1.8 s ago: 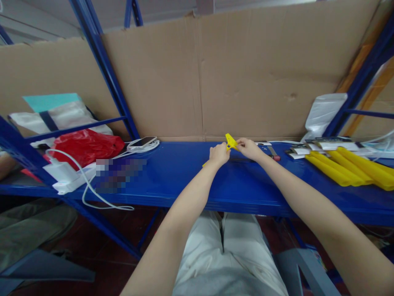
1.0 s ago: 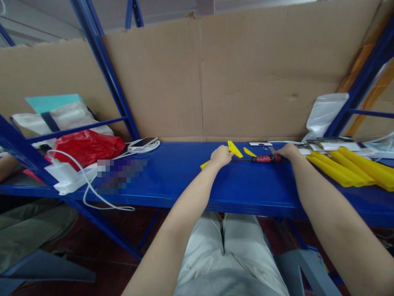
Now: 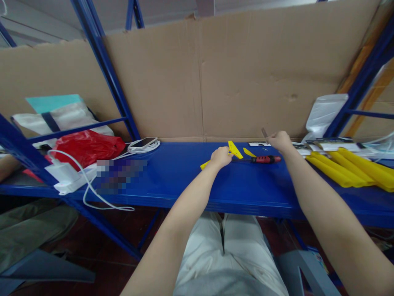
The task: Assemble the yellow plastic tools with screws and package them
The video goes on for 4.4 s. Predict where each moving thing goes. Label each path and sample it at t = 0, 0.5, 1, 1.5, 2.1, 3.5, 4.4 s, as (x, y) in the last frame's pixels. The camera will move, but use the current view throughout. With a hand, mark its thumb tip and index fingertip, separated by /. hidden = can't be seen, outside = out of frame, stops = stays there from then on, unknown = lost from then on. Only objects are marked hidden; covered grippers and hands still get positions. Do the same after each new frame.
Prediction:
metal scraper blade: (265, 135) (238, 145) (238, 146) (238, 146) (244, 150) (244, 154) (244, 154)
left hand: (232, 155)/(229, 153) (232, 153)/(229, 153) (232, 152)/(229, 152) (232, 153)/(231, 143) (237, 155)/(242, 149) stops
right hand: (266, 140)/(267, 142) (240, 149)/(242, 151) (236, 150)/(242, 149) (237, 153)/(242, 151) (242, 148)/(242, 149) (251, 150)/(252, 152) (250, 152)/(252, 154)

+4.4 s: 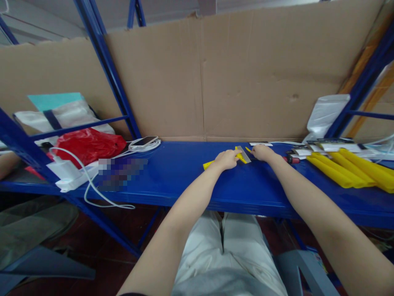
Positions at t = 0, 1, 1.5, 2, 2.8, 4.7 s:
small yellow clamp plate: (250, 151) (257, 139) (246, 144) (243, 149) (243, 150) (247, 158)
left hand: (237, 158)/(241, 151) (233, 156)/(236, 148) (233, 155)/(234, 143) (237, 154)/(235, 147) (237, 154)/(239, 148) (241, 161)/(243, 158)
right hand: (251, 152)/(252, 154) (257, 135)/(256, 136) (245, 142)/(245, 141) (240, 145)/(242, 147) (239, 146)/(244, 147) (264, 152)/(261, 149)

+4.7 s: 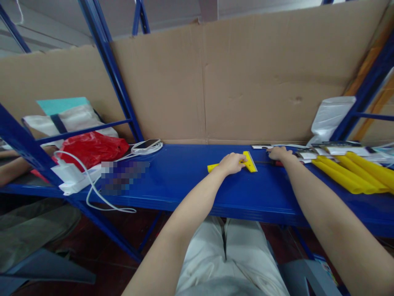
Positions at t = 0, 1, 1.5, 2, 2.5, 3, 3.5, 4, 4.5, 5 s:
yellow T-shaped scraper handle: (235, 164) (236, 163) (236, 162) (233, 157) (229, 158) (229, 157) (230, 157) (230, 162) stops
small yellow clamp plate: (250, 161) (250, 160) (250, 158) (245, 149) (242, 152) (243, 149) (244, 150) (243, 159) stops
left hand: (244, 165)/(246, 161) (244, 163)/(246, 160) (245, 161)/(247, 158) (241, 155)/(243, 152) (235, 157)/(237, 146) (233, 156)/(237, 144) (234, 157)/(238, 146) (236, 164)/(240, 157) stops
right hand: (267, 155)/(264, 152) (248, 151)/(249, 151) (247, 151)/(247, 150) (242, 149)/(243, 151) (241, 152)/(240, 153) (241, 150)/(241, 151) (262, 142)/(257, 142) (273, 157)/(266, 152) (271, 155)/(267, 157) (271, 157)/(270, 158)

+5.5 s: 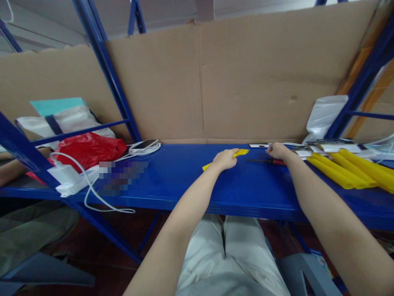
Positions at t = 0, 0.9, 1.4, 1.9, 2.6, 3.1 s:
yellow T-shaped scraper handle: (229, 157) (226, 162) (225, 162) (221, 164) (220, 163) hidden
small yellow clamp plate: (242, 152) (234, 143) (232, 143) (224, 147) (222, 148) hidden
red and black screwdriver: (278, 162) (278, 162) (278, 162) (279, 162) (259, 151) (261, 137)
left hand: (235, 159)/(240, 149) (236, 154)/(237, 151) (234, 152)/(233, 150) (227, 155)/(228, 153) (225, 156)/(226, 153) unknown
right hand: (270, 152)/(267, 155) (241, 149)/(244, 145) (246, 149)/(249, 147) (282, 162)/(283, 160) (261, 151)/(267, 155) (266, 123)/(273, 129)

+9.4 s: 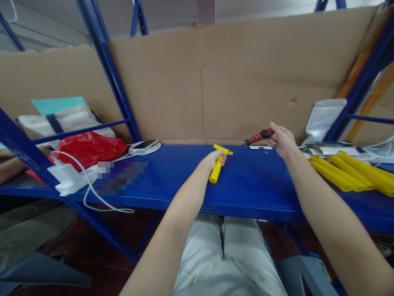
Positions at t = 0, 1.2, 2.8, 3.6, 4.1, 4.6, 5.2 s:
red and black screwdriver: (256, 138) (255, 136) (258, 141) (257, 143) (254, 137) (260, 136) (241, 155)
right hand: (269, 121)/(274, 130) (265, 124)/(270, 128) (264, 129)/(269, 135) (262, 129)/(267, 136) (260, 126)/(266, 129) (268, 121)/(276, 127) (246, 151)/(252, 152)

